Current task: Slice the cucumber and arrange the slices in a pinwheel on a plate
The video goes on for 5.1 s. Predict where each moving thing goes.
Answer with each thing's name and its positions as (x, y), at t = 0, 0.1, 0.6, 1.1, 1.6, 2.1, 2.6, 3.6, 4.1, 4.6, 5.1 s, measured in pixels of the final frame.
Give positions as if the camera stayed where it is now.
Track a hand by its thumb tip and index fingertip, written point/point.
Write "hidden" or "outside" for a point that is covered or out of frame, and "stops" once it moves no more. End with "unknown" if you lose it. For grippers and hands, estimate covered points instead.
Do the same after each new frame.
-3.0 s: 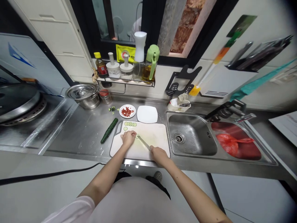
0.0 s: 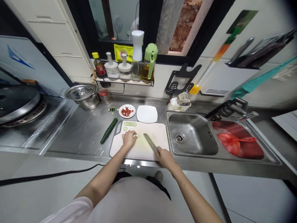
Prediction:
kitchen knife: (152, 145) (153, 144) (155, 140) (154, 141) (154, 140) (154, 141) (154, 141) (154, 141) (146, 145) stops
round cucumber slice: (137, 136) (137, 136) (126, 130) stops
round cucumber slice: (135, 125) (135, 125) (135, 125) (135, 125) (135, 125) (135, 124) (137, 135) stops
left hand: (136, 136)/(136, 135) (136, 136)/(136, 135) (124, 130)/(124, 129) (122, 130)/(124, 129) (131, 125)/(131, 123) (134, 125)/(135, 124) (135, 133)/(136, 133) (137, 135)/(137, 133) stops
right hand: (157, 151)/(157, 152) (158, 150)/(158, 150) (158, 146)/(159, 148) (158, 147)/(159, 148) (158, 147)/(158, 148) (159, 147)/(158, 148) (158, 147)/(158, 148) (158, 148)/(158, 149) (152, 151)/(152, 152) stops

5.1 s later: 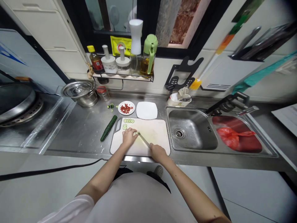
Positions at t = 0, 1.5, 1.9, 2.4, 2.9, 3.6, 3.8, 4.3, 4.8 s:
kitchen knife: (146, 142) (147, 143) (148, 143) (148, 143) (147, 142) (152, 136) stops
round cucumber slice: (138, 133) (138, 133) (138, 133) (138, 133) (138, 133) (139, 134) (136, 135) (124, 129) (124, 129)
left hand: (138, 134)/(137, 132) (138, 134)/(137, 132) (138, 134)/(137, 132) (138, 134)/(137, 132) (138, 134)/(137, 132) (138, 134)/(137, 133) (134, 133)/(134, 133) (122, 129)/(123, 128) (123, 128)/(124, 127)
right hand: (152, 148)/(151, 148) (153, 149)/(152, 149) (153, 149)/(152, 149) (154, 151)/(153, 150) (153, 148)/(152, 148) (156, 142)/(157, 142) stops

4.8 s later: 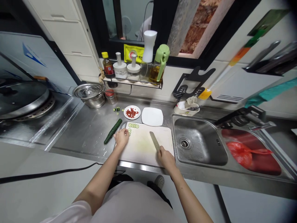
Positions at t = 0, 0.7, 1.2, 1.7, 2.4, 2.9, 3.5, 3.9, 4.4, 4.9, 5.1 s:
kitchen knife: (156, 144) (156, 143) (155, 144) (149, 149) stops
round cucumber slice: (137, 126) (137, 127) (141, 135) (140, 139) stops
left hand: (127, 132)/(128, 132) (136, 127)/(137, 125) (138, 134)/(139, 132) (138, 136)/(139, 136) stops
right hand: (160, 151)/(160, 151) (160, 151)/(159, 151) (159, 151)/(159, 151) (154, 156)/(154, 156) (154, 156)/(153, 155) (155, 156)/(152, 154) (155, 157)/(153, 155) (154, 156)/(152, 154) (156, 160)/(154, 157) (155, 157)/(153, 155) (156, 159)/(154, 157)

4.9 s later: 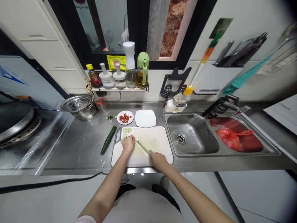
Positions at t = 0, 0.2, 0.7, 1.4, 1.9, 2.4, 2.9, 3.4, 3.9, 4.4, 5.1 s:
kitchen knife: (145, 150) (147, 152) (159, 143) (157, 142) (156, 142) (156, 142) (156, 142) (156, 142) (151, 145) (146, 148) (146, 148)
round cucumber slice: (137, 142) (137, 142) (137, 142) (137, 144) (125, 141) hidden hidden hidden hidden hidden hidden
round cucumber slice: (130, 131) (130, 131) (130, 131) (130, 131) (130, 131) (130, 131) (130, 130) (134, 134) (138, 141) stops
left hand: (134, 139)/(135, 140) (134, 140)/(135, 140) (134, 140)/(135, 140) (135, 143)/(136, 143) (123, 141)/(123, 140) (125, 137)/(125, 135) (130, 131)/(130, 129) (132, 133)/(133, 132) (135, 138)/(136, 138) stops
right hand: (154, 157)/(151, 156) (155, 159)/(153, 158) (163, 150)/(162, 149) (161, 149)/(160, 148) (160, 149)/(159, 148) (160, 150)/(159, 148) (160, 150)/(159, 148) (160, 150)/(159, 148) (158, 152)/(156, 150) (153, 155)/(152, 154) (154, 155)/(151, 153)

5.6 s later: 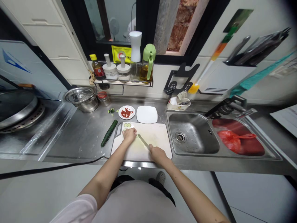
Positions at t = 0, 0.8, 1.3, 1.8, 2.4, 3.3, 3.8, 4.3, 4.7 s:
kitchen knife: (146, 144) (147, 145) (147, 145) (146, 144) (151, 145) (155, 139) stops
round cucumber slice: (138, 136) (138, 136) (138, 136) (138, 136) (138, 136) (141, 142) (126, 140) (124, 138) (124, 137)
left hand: (136, 134)/(136, 132) (136, 134)/(136, 133) (136, 134)/(136, 133) (136, 134)/(136, 133) (136, 133)/(137, 133) (140, 141)/(140, 141) (125, 139)/(125, 139) (122, 137)/(123, 137) (122, 136)/(123, 135)
right hand: (153, 151)/(150, 149) (154, 152)/(151, 150) (154, 153)/(152, 151) (153, 152)/(151, 150) (157, 151)/(155, 150) (159, 146)/(158, 145) stops

